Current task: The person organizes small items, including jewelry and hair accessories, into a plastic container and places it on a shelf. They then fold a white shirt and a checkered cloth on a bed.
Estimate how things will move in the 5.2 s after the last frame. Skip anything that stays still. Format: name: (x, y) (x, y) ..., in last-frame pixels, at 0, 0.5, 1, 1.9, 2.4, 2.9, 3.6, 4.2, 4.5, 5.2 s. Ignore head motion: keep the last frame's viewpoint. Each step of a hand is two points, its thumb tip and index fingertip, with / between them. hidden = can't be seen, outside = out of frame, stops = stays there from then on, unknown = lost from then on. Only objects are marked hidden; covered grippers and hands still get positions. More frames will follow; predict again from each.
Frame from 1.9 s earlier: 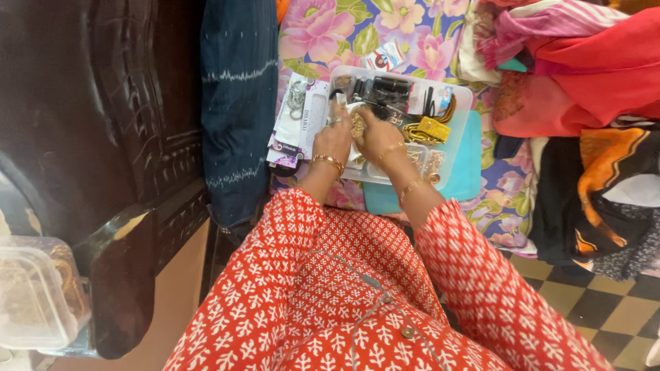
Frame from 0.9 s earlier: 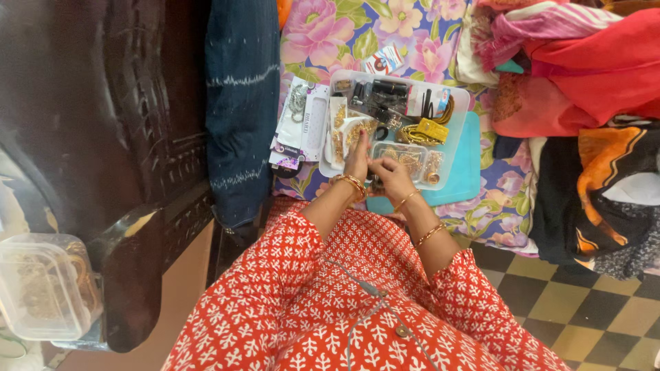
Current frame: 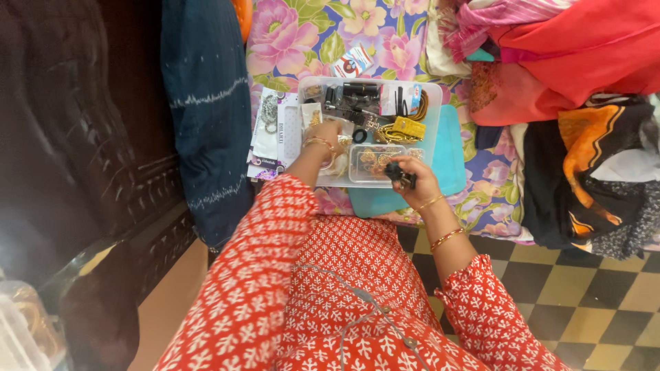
white packet of gold jewelry: (339, 142) (307, 177) (271, 191) (297, 233) (318, 192) (313, 178) (310, 186) (308, 176) (316, 163) (314, 169)
bunch of black hair ties: (399, 173) (392, 167) (350, 176) (361, 227) hidden hidden hidden (387, 149) (381, 168) (336, 161)
left hand: (340, 149)/(338, 133) (311, 177)/(313, 169) (271, 195)/(253, 176) (288, 187)/(343, 200) (330, 185)/(327, 132) (314, 183)/(315, 128) (312, 183)/(326, 144) (288, 164)/(311, 141) (313, 172)/(316, 132) (305, 161)/(302, 134)
right hand: (404, 163)/(396, 160) (385, 143)/(381, 153) (328, 159)/(328, 163) (331, 220)/(326, 209) (347, 212)/(342, 217) (323, 208)/(312, 194) (312, 214)/(324, 192) (354, 159)/(350, 121) (360, 126)/(353, 125) (326, 165)/(337, 157)

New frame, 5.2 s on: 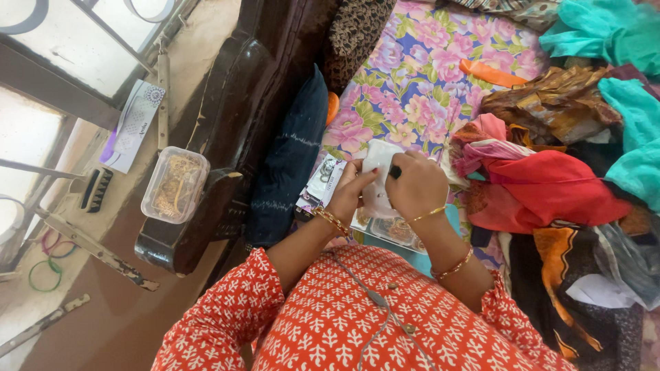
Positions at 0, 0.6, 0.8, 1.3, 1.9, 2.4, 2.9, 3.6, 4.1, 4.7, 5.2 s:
bunch of black hair ties: (396, 172) (424, 169) (394, 185) (403, 184) (414, 190) (425, 186) (466, 187) (406, 192) (410, 185) (413, 186) (400, 176)
left hand: (375, 173)/(372, 164) (371, 167)/(382, 161) (387, 185)/(390, 165) (379, 176)/(386, 166) (382, 178)/(382, 163) (389, 184)/(388, 164) (374, 178)/(372, 160) (371, 165)/(383, 157) (371, 167)/(375, 158) (364, 162)/(378, 165) (375, 180)/(389, 170)
right hand: (390, 172)/(397, 171) (400, 170)/(405, 164) (382, 186)/(388, 182) (384, 196)/(391, 166) (390, 200)/(391, 177) (401, 192)/(404, 179) (438, 198)/(446, 184) (384, 192)/(396, 190) (384, 183)/(390, 177) (387, 189)/(391, 184) (380, 176)/(388, 172)

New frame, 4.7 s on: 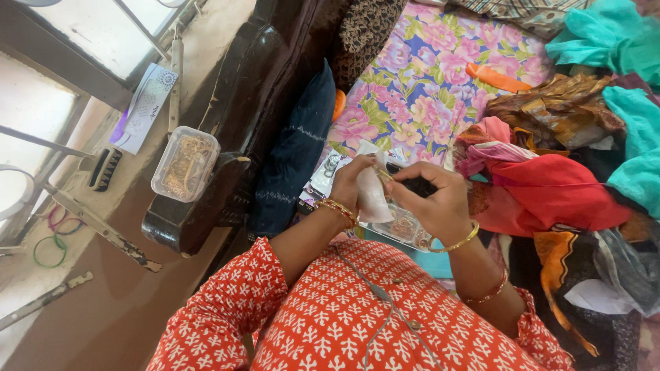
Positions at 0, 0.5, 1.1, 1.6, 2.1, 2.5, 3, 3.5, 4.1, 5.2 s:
white packet of gold jewelry: (372, 182) (380, 182) (393, 186) (383, 178) (380, 173) (380, 177) (381, 175) (382, 172) (380, 163) (378, 180)
bunch of black hair ties: (418, 185) (405, 175) (418, 167) (438, 180) (442, 182) (439, 166) (415, 177) (411, 169) (435, 190) (427, 194)
left hand: (369, 160)/(383, 164) (379, 179)/(393, 170) (385, 174)/(398, 167) (382, 165)/(387, 160) (378, 161)/(380, 156) (378, 158)/(384, 162) (381, 162)/(381, 156) (384, 166)/(384, 150) (371, 138)/(380, 142) (353, 160)/(359, 151)
right hand: (392, 188)/(396, 183) (385, 175)/(393, 171) (399, 167)/(406, 162) (409, 186)/(417, 179) (415, 173)/(424, 170) (414, 159)/(422, 158) (398, 166)/(406, 166) (398, 164)/(404, 159) (404, 189)/(415, 170) (418, 174)/(418, 167)

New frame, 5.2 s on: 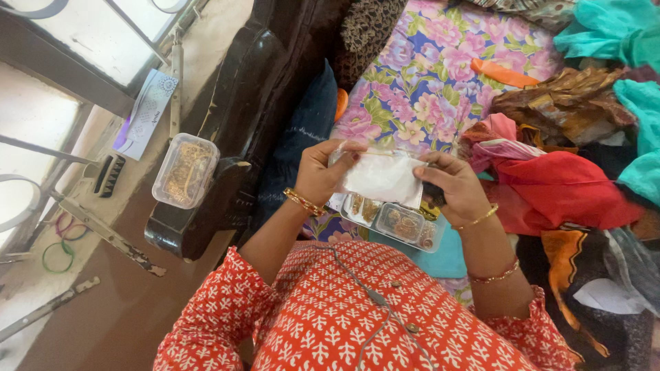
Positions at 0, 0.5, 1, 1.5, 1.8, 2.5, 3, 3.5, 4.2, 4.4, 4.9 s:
white packet of gold jewelry: (382, 177) (380, 181) (393, 178) (391, 192) (372, 187) (373, 188) (375, 172) stops
bunch of black hair ties: (432, 191) (452, 178) (435, 172) hidden hidden hidden (349, 186) (351, 177) (352, 190) (349, 197) (347, 199)
left hand: (356, 157)/(361, 148) (334, 163)/(339, 163) (392, 165)/(391, 147) (344, 126)/(345, 123) (330, 184)/(330, 182) (331, 199)/(329, 200) (349, 174)/(366, 181) (345, 162)/(367, 169) (350, 172)/(366, 180) (348, 180)/(363, 188) (347, 180)/(361, 190)
right hand: (423, 170)/(423, 163) (429, 180)/(428, 178) (414, 188)/(411, 163) (394, 202)/(398, 204) (369, 195)/(373, 196) (361, 207)/(361, 209) (339, 183)/(354, 174) (384, 184)/(383, 173) (355, 194)/(360, 188) (379, 185)/(381, 187) (397, 191)/(406, 187)

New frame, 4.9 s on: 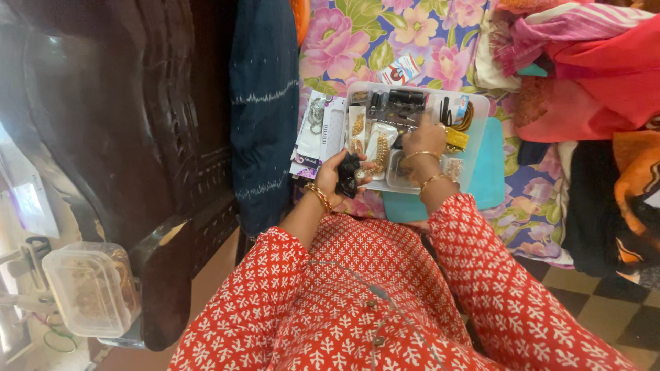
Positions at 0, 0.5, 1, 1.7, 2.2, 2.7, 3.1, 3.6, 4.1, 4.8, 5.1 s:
bunch of black hair ties: (349, 174) (345, 172) (346, 173) (327, 172) (390, 161) (406, 157) (426, 146) (405, 135) stops
single black hair tie: hidden hidden (393, 147) (372, 97) stops
small metallic hair clip: hidden hidden hidden (376, 128) hidden hidden hidden hidden (413, 128) stops
left hand: (343, 148)/(364, 156) (338, 147)/(360, 154) (341, 148)/(360, 155) (317, 150)/(336, 155) (402, 161)/(389, 150) (415, 161)/(398, 140) (399, 150)/(391, 134) (353, 153)/(353, 150) (389, 173)/(383, 150) (323, 141)/(302, 121) (319, 143)/(300, 131)
right hand: (410, 133)/(422, 123) (409, 140)/(413, 139) (392, 144)/(401, 141) (375, 111)/(373, 110) (402, 140)/(383, 137) (418, 143)/(398, 141) (439, 125)/(421, 127) (393, 143)/(403, 133) (424, 143)/(415, 136) (410, 156)/(410, 144) (377, 167)/(374, 161)

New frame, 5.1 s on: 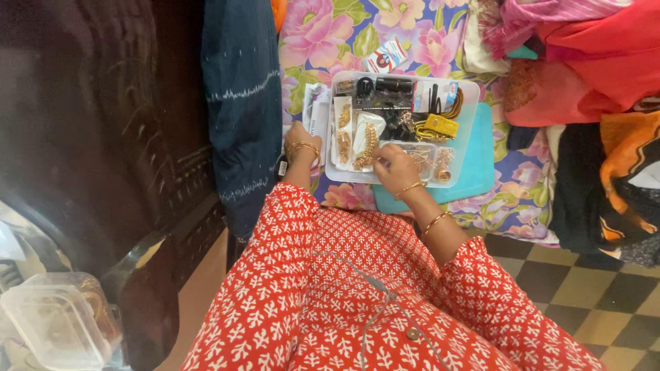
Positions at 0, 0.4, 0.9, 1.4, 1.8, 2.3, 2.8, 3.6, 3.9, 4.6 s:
stack of white and purple bindi packets: (315, 121) (295, 132) (345, 177) (352, 142) (333, 113) (291, 124) (279, 161) (286, 137) (283, 163) (316, 171)
packet with silver chain: (310, 100) (282, 96) (344, 120) (366, 114) (379, 58) (390, 78) (355, 130) hidden hidden (349, 146)
small clear lidded box of gold jewelry: (59, 321) (59, 321) (59, 321) (59, 321) (59, 321) (59, 321) (59, 321) (59, 321) (113, 311) (457, 150)
left hand: (317, 138)/(297, 125) (300, 145)/(285, 139) (328, 164)/(330, 155) (352, 150)/(352, 145) (326, 109)/(326, 108) (289, 122)/(287, 122) (278, 158)/(276, 158) (287, 167)/(280, 162) (280, 176)/(266, 160) (315, 170)/(311, 167)
right hand: (377, 162)/(374, 156) (373, 147)/(372, 142) (355, 174)/(351, 162) (388, 124)/(369, 126) (381, 77)/(381, 72) (390, 94)/(391, 94) (357, 152)/(367, 144) (149, 322)/(31, 359) (159, 302)/(74, 304) (439, 163)/(472, 163)

